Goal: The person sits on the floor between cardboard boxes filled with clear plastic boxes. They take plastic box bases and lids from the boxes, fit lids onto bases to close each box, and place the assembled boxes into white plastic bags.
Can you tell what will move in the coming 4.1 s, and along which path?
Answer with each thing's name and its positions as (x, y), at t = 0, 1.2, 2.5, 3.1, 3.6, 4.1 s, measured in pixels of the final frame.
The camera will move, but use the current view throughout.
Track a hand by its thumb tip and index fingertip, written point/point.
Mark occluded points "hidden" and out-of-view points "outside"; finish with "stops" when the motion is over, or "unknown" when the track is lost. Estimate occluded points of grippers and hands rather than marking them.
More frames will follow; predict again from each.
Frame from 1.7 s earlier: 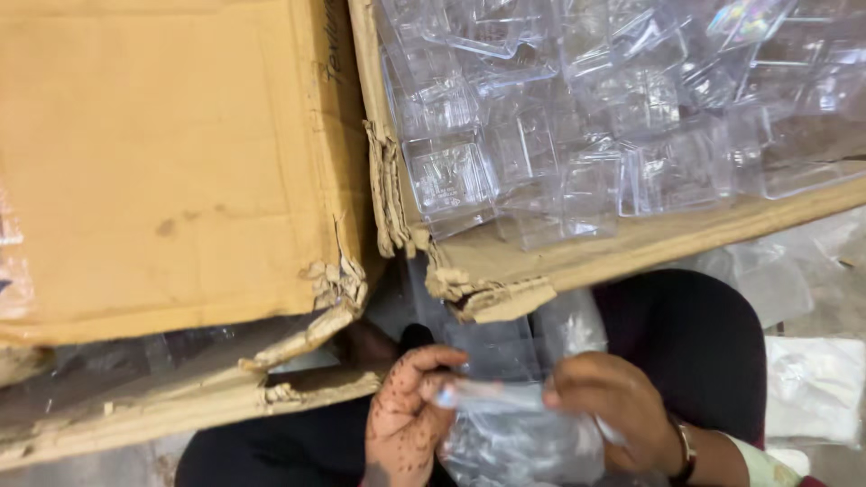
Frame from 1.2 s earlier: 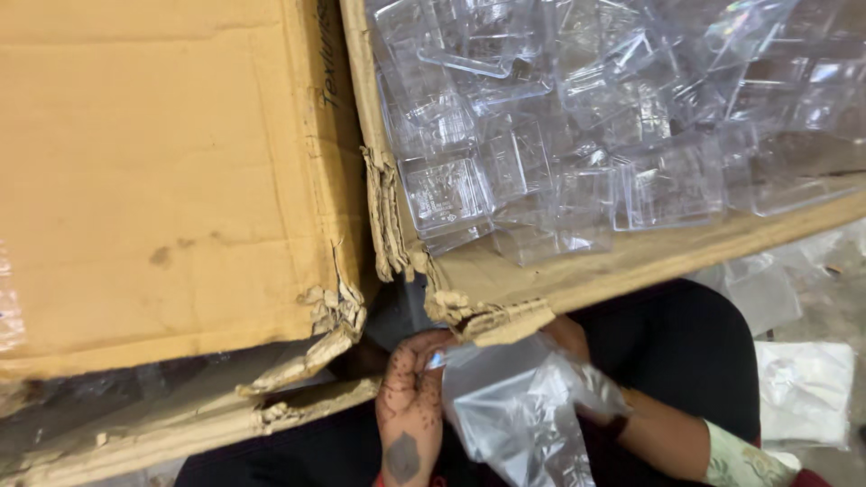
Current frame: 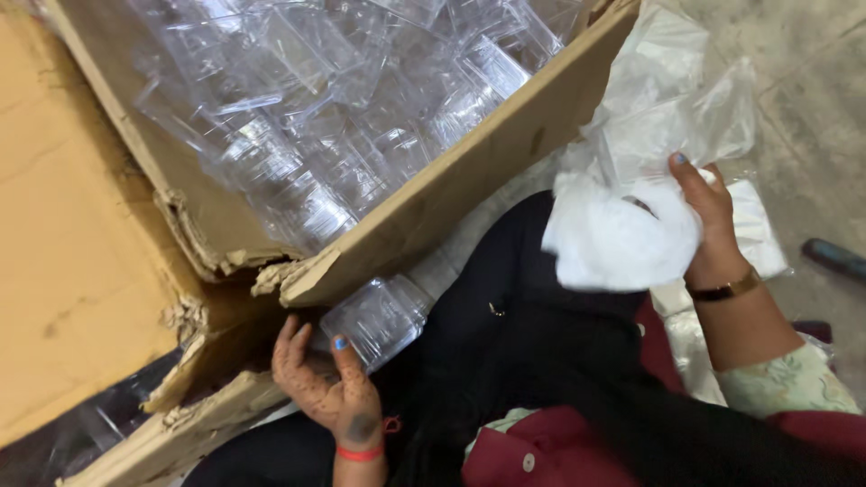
bunch of white plastic bags: (622, 237) (449, 319) (447, 365) (426, 341) (425, 344) (429, 364)
thin clear plastic bag: hidden hidden (401, 332) (415, 362) (411, 354) (408, 365)
left hand: (341, 335)/(304, 325) (429, 304)/(404, 286) (331, 345)/(321, 335) (342, 361)/(332, 332) (353, 351)/(341, 327) (325, 340)/(313, 336)
right hand: (676, 161)/(667, 161) (435, 254)/(424, 260) (429, 305)/(433, 307) (424, 315)/(391, 285) (423, 308)/(397, 283) (414, 335)/(395, 297)

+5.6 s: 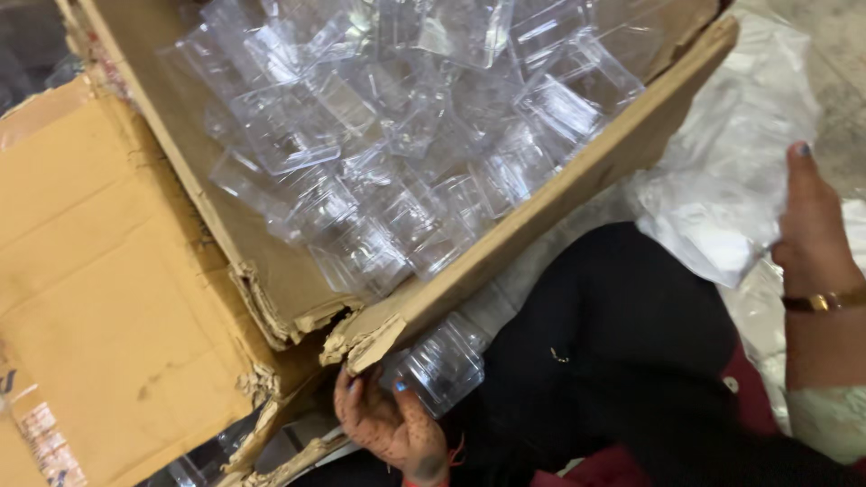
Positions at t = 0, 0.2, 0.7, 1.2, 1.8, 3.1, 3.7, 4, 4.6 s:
bunch of white plastic bags: (710, 233) (753, 240) (488, 446) (488, 407) (525, 430) (510, 368) (530, 356) (534, 374) (683, 292)
thin clear plastic bag: (731, 156) (741, 141) hidden hidden hidden hidden hidden hidden hidden
thin clear plastic bag: hidden hidden hidden hidden (458, 407) (465, 342) (470, 317) (474, 346) (715, 145)
clear plastic box: (440, 365) (440, 365) (440, 365) (440, 365) (440, 365) hidden (467, 320) (478, 357) (722, 173)
left hand: (399, 384)/(356, 382) (392, 389)/(346, 391) (452, 400)/(430, 367) (439, 383)/(440, 378) (388, 403)/(408, 396) (431, 342)/(416, 325) (422, 318)/(414, 311) (399, 331)/(400, 329) (411, 348)/(375, 333)
right hand: (797, 150)/(770, 150) (821, 170)/(857, 145) (462, 395)/(443, 384) (466, 367)/(451, 360) (505, 397)/(499, 409) (492, 305)/(474, 302) (479, 295)/(470, 287) (476, 295)/(472, 290) (761, 187)/(752, 196)

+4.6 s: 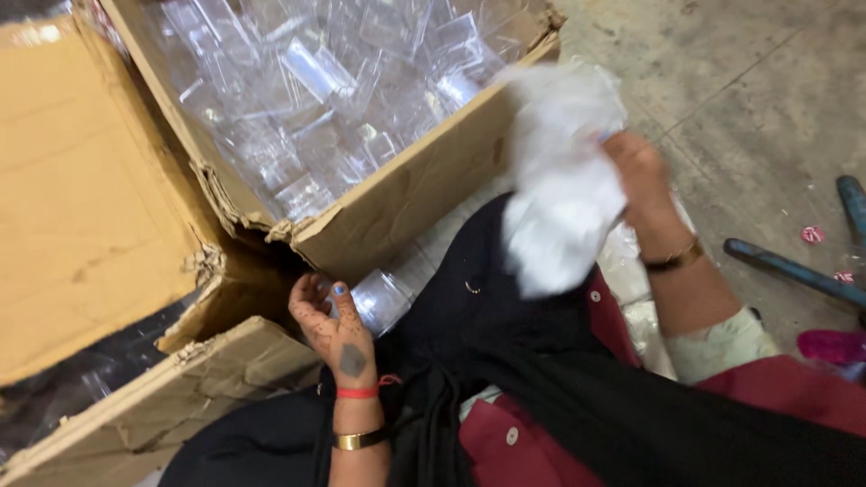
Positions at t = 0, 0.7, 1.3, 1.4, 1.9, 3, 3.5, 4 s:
bunch of white plastic bags: (558, 237) (482, 320) (440, 317) (435, 313) (456, 333) (433, 343) (443, 342) (442, 326)
thin clear plastic bag: (562, 122) (603, 109) stops
thin clear plastic bag: hidden hidden hidden hidden (403, 318) (397, 253) (386, 300) (396, 280)
clear plastic box: (566, 135) (607, 110) stops
clear plastic box: (376, 300) (376, 300) (376, 300) hidden hidden hidden (381, 300) (394, 287)
left hand: (343, 284)/(310, 275) (358, 291)/(342, 265) (379, 282)/(381, 285) (380, 285)/(380, 287) (309, 308)/(321, 302) (327, 304)/(331, 297) (327, 297)/(325, 290) (345, 289)/(341, 272)
right hand: (593, 152)/(590, 160) (440, 255)/(432, 260) (400, 268)/(396, 271) (401, 269)/(397, 275) (411, 282)/(423, 298) (391, 293)/(386, 290) (390, 274)/(385, 264) (383, 257)/(372, 248)

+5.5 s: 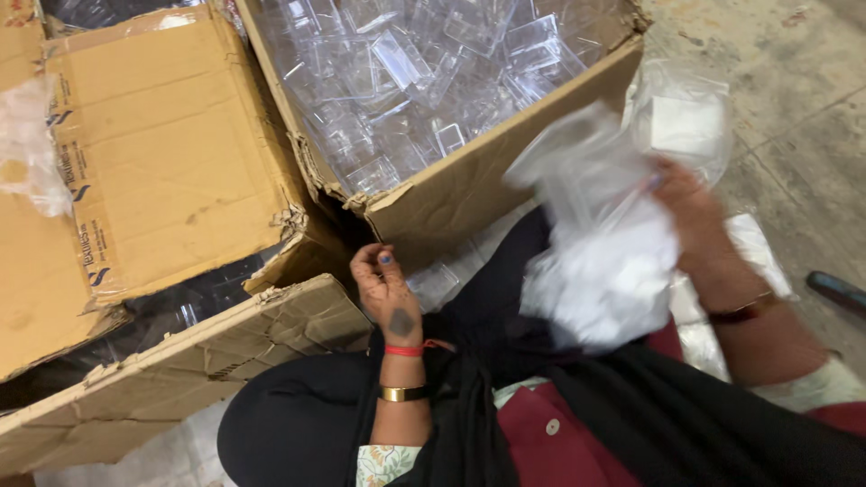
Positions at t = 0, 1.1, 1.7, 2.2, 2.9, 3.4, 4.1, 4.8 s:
bunch of white plastic bags: (602, 284) (510, 309) (485, 298) (484, 303) (499, 303) (508, 308) (476, 301) (488, 304)
thin clear plastic bag: (582, 169) (654, 134) hidden hidden hidden hidden hidden hidden
thin clear plastic bag: hidden hidden hidden hidden (457, 278) (453, 270) (433, 265) (437, 253)
clear plastic box: (433, 284) hidden hidden hidden hidden hidden hidden (440, 266)
left hand: (387, 251)/(383, 247) (456, 265)/(444, 241) (430, 262)/(430, 266) (441, 260)/(434, 263) (397, 263)/(410, 263) (394, 263)/(392, 256) (406, 259)/(405, 251) (413, 273)/(422, 274)
right hand: (653, 186)/(641, 159) (485, 235)/(475, 239) (453, 252)/(446, 254) (453, 250)/(448, 258) (456, 261)/(453, 259) (453, 258)/(451, 252) (438, 252)/(434, 247) (446, 250)/(441, 249)

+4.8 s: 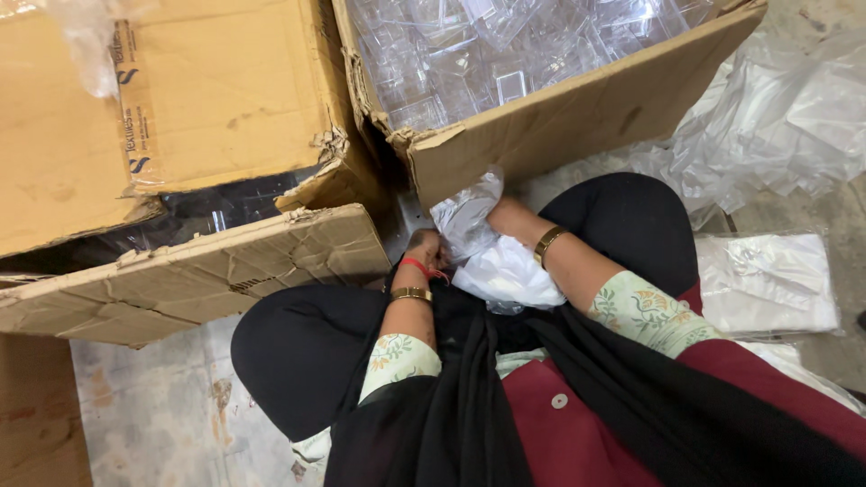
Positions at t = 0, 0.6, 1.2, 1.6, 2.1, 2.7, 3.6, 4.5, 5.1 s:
bunch of white plastic bags: (507, 275) (507, 275) (546, 286) (534, 297) (510, 290) (537, 306) (661, 297) (694, 277) (686, 257)
thin clear plastic bag: (467, 214) (462, 201) (497, 202) (530, 216) (544, 184) (470, 211) (767, 164) hidden hidden
clear plastic box: (467, 227) (469, 222) (492, 229) (513, 226) (524, 198) (493, 204) (720, 219) hidden hidden
left hand: (438, 228)/(447, 232) (443, 224)/(447, 211) (463, 203)/(477, 207) (468, 206)/(479, 209) (481, 203)/(480, 197) (386, 192)/(402, 198) (418, 192)/(425, 192) (410, 208)/(415, 212) (413, 215)/(418, 219)
right hand: (477, 212)/(471, 210) (478, 196)/(471, 207) (483, 190)/(473, 197) (490, 190)/(477, 197) (491, 185)/(475, 191) (484, 194)/(466, 206) (732, 242)/(689, 240) (668, 210)/(652, 212) (676, 204)/(688, 195)

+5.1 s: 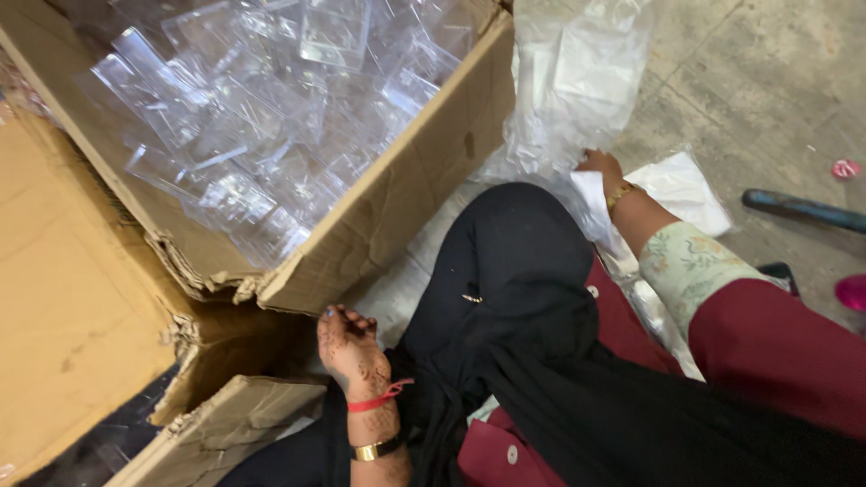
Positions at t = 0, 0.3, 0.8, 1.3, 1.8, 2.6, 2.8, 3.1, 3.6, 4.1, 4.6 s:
bunch of white plastic bags: (593, 210) (622, 214) (591, 172) (641, 203) (617, 240) (472, 317) (441, 322) (416, 298) (450, 284) (397, 296) (379, 308)
left hand: (329, 310)/(336, 311) (327, 316)/(335, 316) (333, 316)/(341, 314) (339, 316)/(348, 313) (328, 326)/(338, 325) (448, 313)/(401, 275) (394, 287)/(388, 282) (377, 297)/(358, 280) (465, 278)/(405, 242) (392, 309)/(385, 301) (426, 417)/(384, 394)
right hand: (560, 170)/(566, 156) (616, 138)/(625, 122) (555, 113)/(588, 51) (629, 141)/(673, 93) (611, 168)/(640, 138) (442, 280)/(411, 269) (386, 261)/(363, 244) (389, 239)/(382, 244) (419, 210)/(423, 220) (411, 276)/(393, 246) (393, 285)/(364, 287)

